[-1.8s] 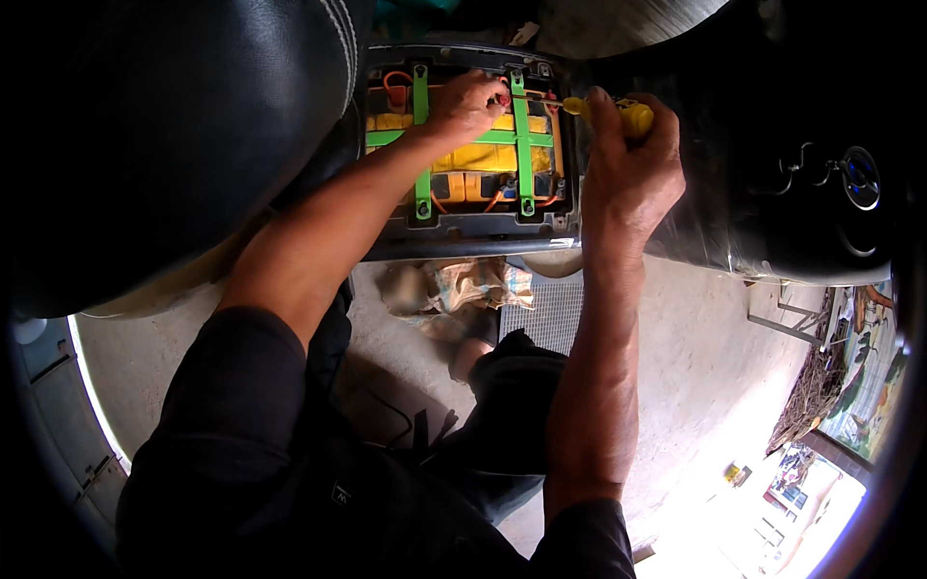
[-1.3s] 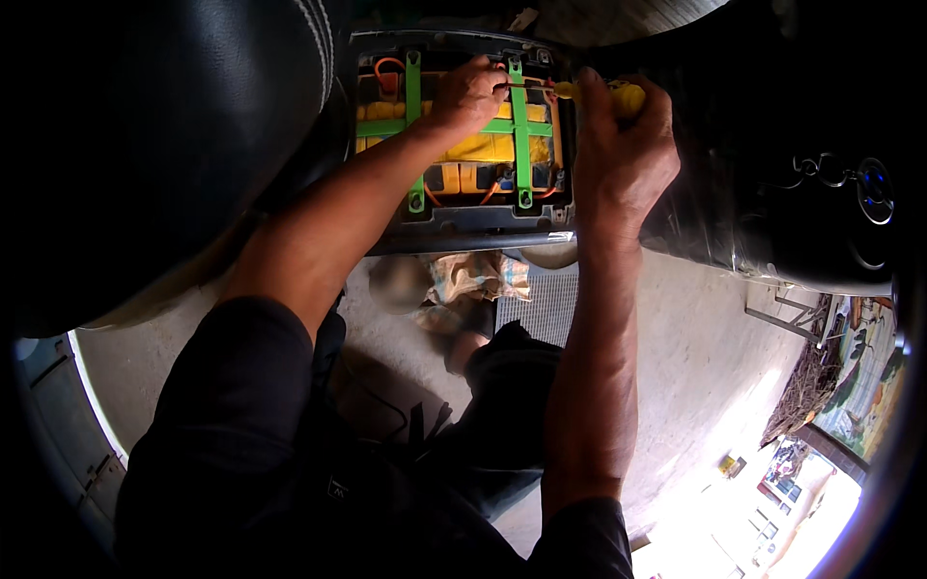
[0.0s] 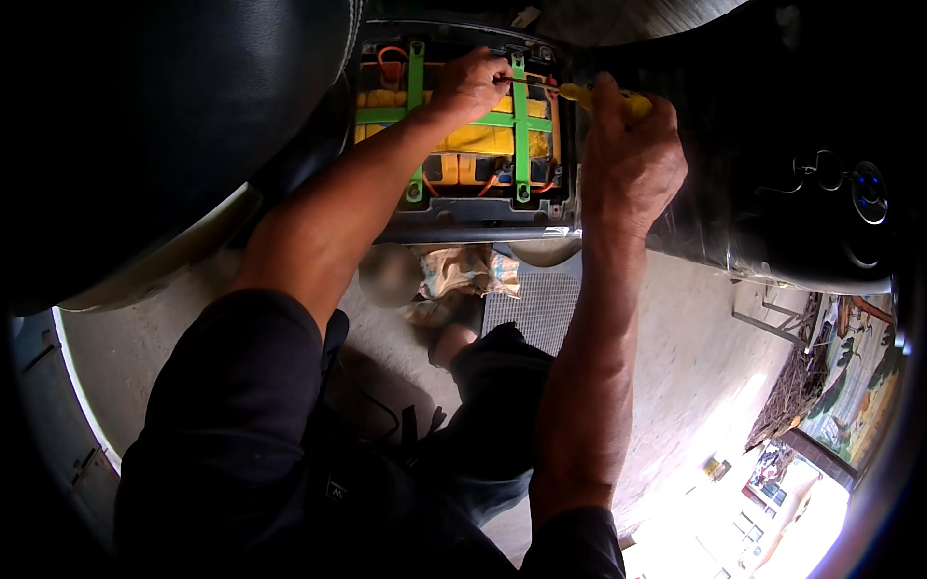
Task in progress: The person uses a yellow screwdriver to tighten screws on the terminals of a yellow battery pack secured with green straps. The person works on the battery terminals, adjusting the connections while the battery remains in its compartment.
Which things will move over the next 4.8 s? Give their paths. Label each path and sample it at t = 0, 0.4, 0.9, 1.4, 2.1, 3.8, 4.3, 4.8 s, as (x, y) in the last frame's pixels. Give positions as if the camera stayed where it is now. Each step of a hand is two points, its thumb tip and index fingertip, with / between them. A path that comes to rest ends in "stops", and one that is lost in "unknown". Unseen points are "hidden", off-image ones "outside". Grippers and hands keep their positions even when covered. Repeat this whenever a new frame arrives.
yellow-handled screwdriver: (575, 93) (578, 96) (556, 85) (562, 89) (566, 89) hidden hidden hidden
left hand: (507, 85)/(506, 75) (506, 84)/(508, 73) (509, 85)/(511, 75) (511, 85)/(510, 76) (510, 85)/(509, 75) (497, 80)/(497, 69) (557, 50)/(573, 38) (481, 59)/(485, 54)
right hand: (601, 79)/(630, 108) (601, 86)/(631, 110) (570, 88)/(603, 75) (580, 91)/(618, 88) (585, 86)/(622, 90) (596, 62)/(628, 76) (540, 49)/(566, 45) (543, 66)/(585, 55)

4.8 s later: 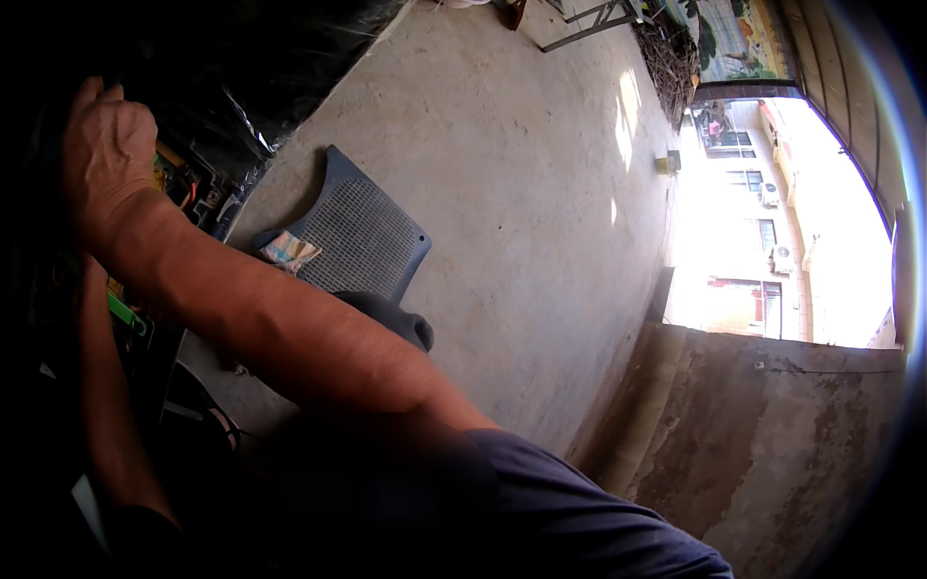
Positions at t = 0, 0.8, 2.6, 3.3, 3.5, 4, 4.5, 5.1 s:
right hand: (90, 159)/(105, 103) (87, 168)/(106, 112) (91, 120)/(115, 81) (93, 118)/(112, 65) (103, 106)/(126, 65) (87, 134)/(102, 73) (87, 127)/(94, 75) (90, 122)/(112, 70)

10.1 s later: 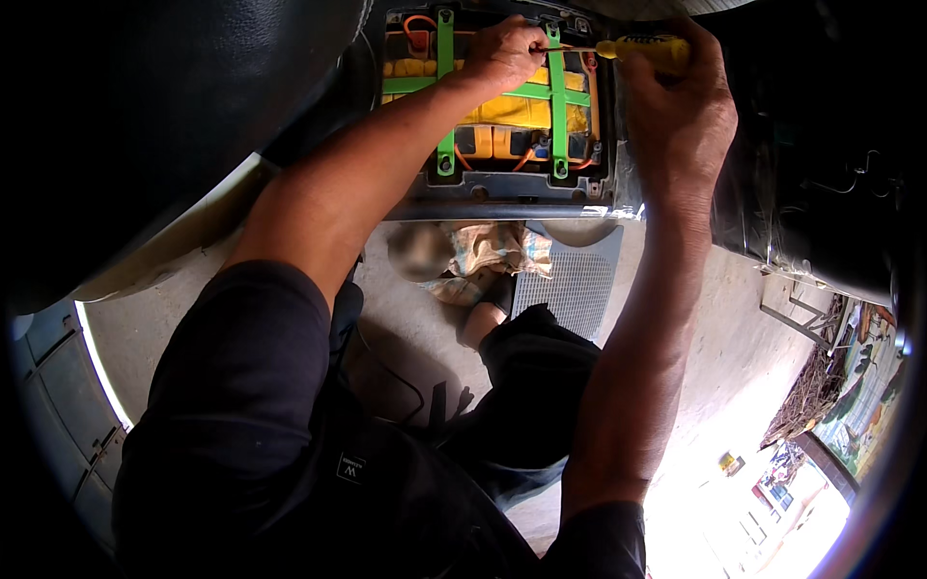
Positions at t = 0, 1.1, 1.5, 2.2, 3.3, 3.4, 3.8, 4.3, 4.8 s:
yellow-handled screwdriver: (610, 49) (585, 49) (614, 57) (613, 19) (604, 12) (608, 18) (585, 14) (595, 18) (686, 141)
right hand: (628, 44)/(669, 24) (602, 47)/(626, 8) (632, 58)/(666, 37) outside outside outside outside outside (725, 121)/(742, 129)

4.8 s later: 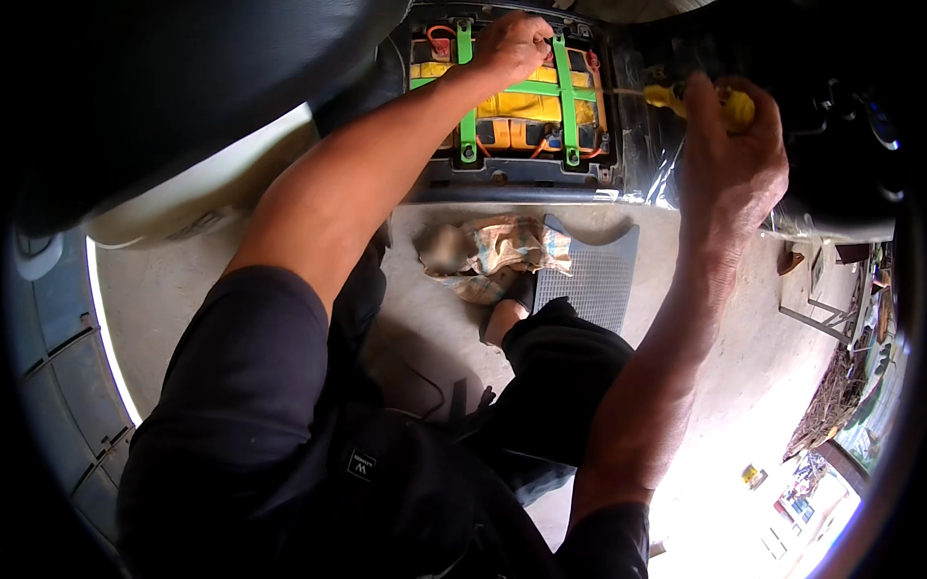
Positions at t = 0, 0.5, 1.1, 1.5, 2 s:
yellow-handled screwdriver: (666, 97) (681, 190) (666, 179) (660, 148) (640, 146)
left hand: (549, 43)/(545, 33) (512, 82)/(494, 87) (506, 44)/(500, 41) (511, 90)/(510, 83) (548, 134)/(551, 119)
right hand: (693, 71)/(715, 83) (724, 167)/(736, 170) (704, 172)/(709, 166) (682, 169)/(701, 142) (664, 152)/(687, 138)

